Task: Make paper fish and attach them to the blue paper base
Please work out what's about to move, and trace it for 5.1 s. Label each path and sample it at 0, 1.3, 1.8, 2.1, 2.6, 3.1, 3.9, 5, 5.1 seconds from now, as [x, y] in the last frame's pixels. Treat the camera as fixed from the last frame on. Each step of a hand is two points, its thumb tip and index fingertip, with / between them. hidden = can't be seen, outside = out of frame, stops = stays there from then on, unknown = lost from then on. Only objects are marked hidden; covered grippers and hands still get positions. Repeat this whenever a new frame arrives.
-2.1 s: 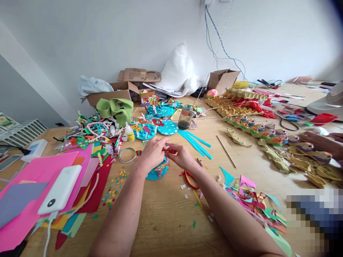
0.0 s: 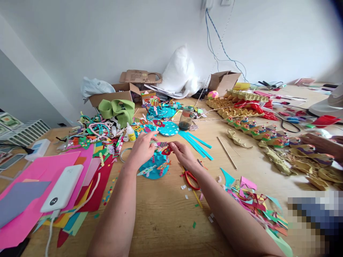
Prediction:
striped paper fish with red head: [162, 148] [160, 155] stops
left hand: [151, 144]/[160, 132] [139, 149]/[139, 140] [140, 160]/[139, 159] [129, 154]/[134, 149] [145, 179]/[144, 170] [151, 175]/[148, 172] stops
right hand: [170, 144]/[167, 148] [181, 135]/[180, 134] [172, 149]/[171, 150] [175, 153]/[175, 155] [163, 162]/[162, 156] [149, 172]/[147, 168] [147, 166]/[147, 164] [144, 168]/[145, 161] [144, 165]/[146, 158]

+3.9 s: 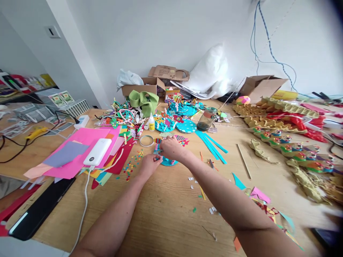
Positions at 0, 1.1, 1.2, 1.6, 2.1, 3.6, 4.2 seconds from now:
left hand: [162, 160]/[161, 160] [162, 160]/[160, 159] [162, 160]/[161, 159] [162, 160]/[161, 158] [163, 159]/[155, 157] [159, 154]/[151, 152] [155, 151]/[149, 149]
right hand: [162, 152]/[162, 150] [160, 153]/[161, 147] [161, 150]/[163, 145] [176, 137]/[178, 135] [191, 155]/[192, 153] [183, 154]/[182, 157] [181, 154]/[184, 153]

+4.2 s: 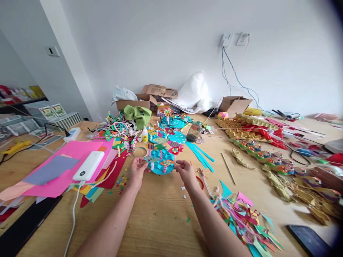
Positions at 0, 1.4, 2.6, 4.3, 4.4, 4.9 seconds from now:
round blue paper base with decorations: [161, 163] [179, 156] [182, 151] stops
left hand: [149, 162]/[143, 160] [154, 164]/[151, 156] stops
right hand: [174, 164]/[176, 163] [190, 160]/[194, 162] [192, 151]/[192, 153] unknown

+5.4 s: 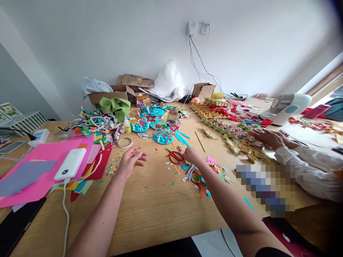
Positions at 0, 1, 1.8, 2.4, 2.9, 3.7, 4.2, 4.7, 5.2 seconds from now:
red-handled scissors: [174, 156] [174, 156] [179, 154] [166, 175] [146, 184] stops
clear pen with black tip: [181, 151] [167, 186] stops
long yellow paper strip: [176, 168] [176, 168] [176, 168] [176, 168] [176, 168] [172, 160] [174, 156] [174, 152] [172, 154]
left hand: [144, 153]/[142, 147] [145, 168]/[142, 161] [146, 169]/[144, 162] [153, 173]/[153, 173] [150, 178]/[146, 184] [144, 179]/[139, 187] stops
right hand: [183, 153]/[185, 154] [169, 177]/[170, 180] [183, 158]/[182, 160] [172, 180]/[171, 179] [177, 169]/[178, 170] [176, 166]/[177, 164] [175, 153]/[174, 153] [179, 145]/[178, 148] [175, 152]/[170, 151]

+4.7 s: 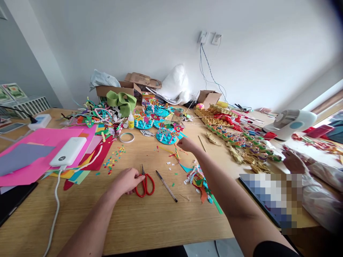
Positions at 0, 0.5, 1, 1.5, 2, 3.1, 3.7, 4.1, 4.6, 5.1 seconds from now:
long yellow paper strip: [176, 153] [174, 154] [173, 154] [165, 151] stops
short orange paper strip: [176, 148] [174, 150] [173, 153] [171, 155] stops
right hand: [182, 146]/[180, 149] [177, 153]/[171, 151] [175, 158]/[173, 155] [173, 153]/[172, 152] [179, 165]/[179, 164] [179, 162]/[179, 161] [181, 160]/[181, 162] [171, 150]/[167, 151] [169, 150]/[167, 151] [167, 147]/[165, 148]

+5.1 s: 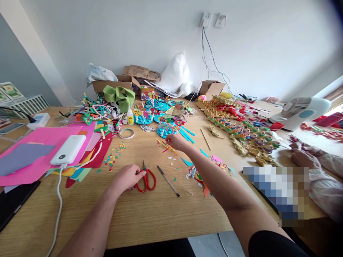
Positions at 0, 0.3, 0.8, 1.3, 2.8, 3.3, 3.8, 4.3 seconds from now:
right hand: [168, 142]/[166, 143] [170, 142]/[168, 144] [182, 165]/[167, 164] [189, 173]/[171, 167] [195, 155]/[187, 154] [185, 144]/[186, 145] [169, 144]/[168, 146] [165, 142]/[160, 143]

